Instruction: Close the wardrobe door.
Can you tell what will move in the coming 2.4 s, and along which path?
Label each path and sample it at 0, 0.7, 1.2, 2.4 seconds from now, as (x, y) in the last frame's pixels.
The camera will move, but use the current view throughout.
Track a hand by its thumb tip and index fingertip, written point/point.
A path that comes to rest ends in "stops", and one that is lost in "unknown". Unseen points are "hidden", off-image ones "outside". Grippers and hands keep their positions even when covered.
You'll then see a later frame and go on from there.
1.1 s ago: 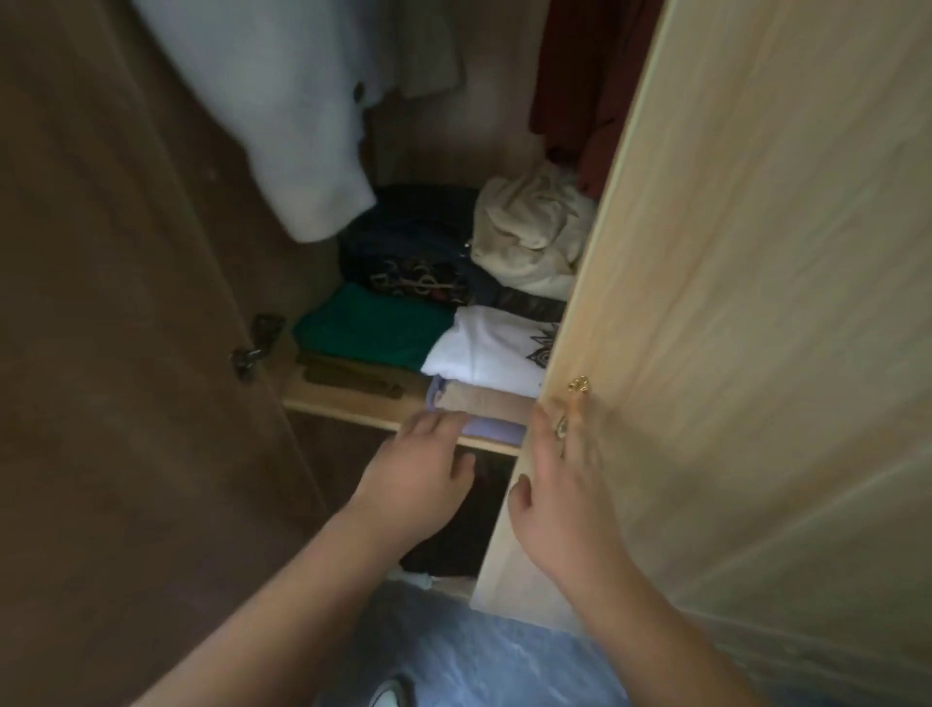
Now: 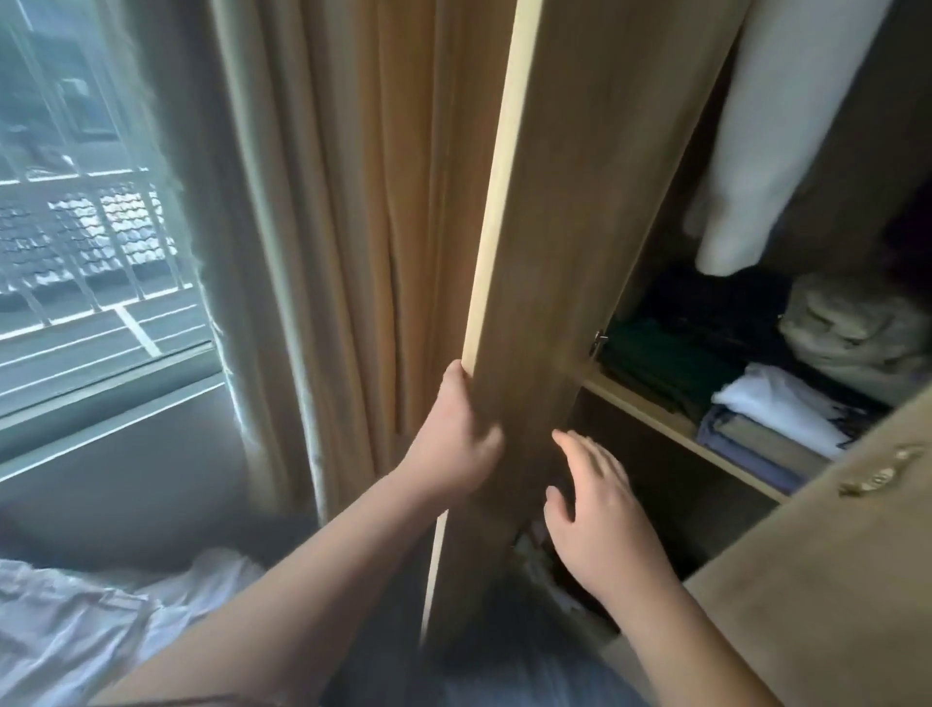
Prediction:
light wooden wardrobe door: (561, 262) (735, 311) (740, 292) (738, 292)
light wooden wardrobe door: (830, 583) (830, 583) outside outside
left hand: (499, 426)/(480, 371) (815, 521)/(835, 450) (820, 469)/(858, 418) (833, 464)/(876, 407)
right hand: (548, 485)/(554, 429) outside outside outside

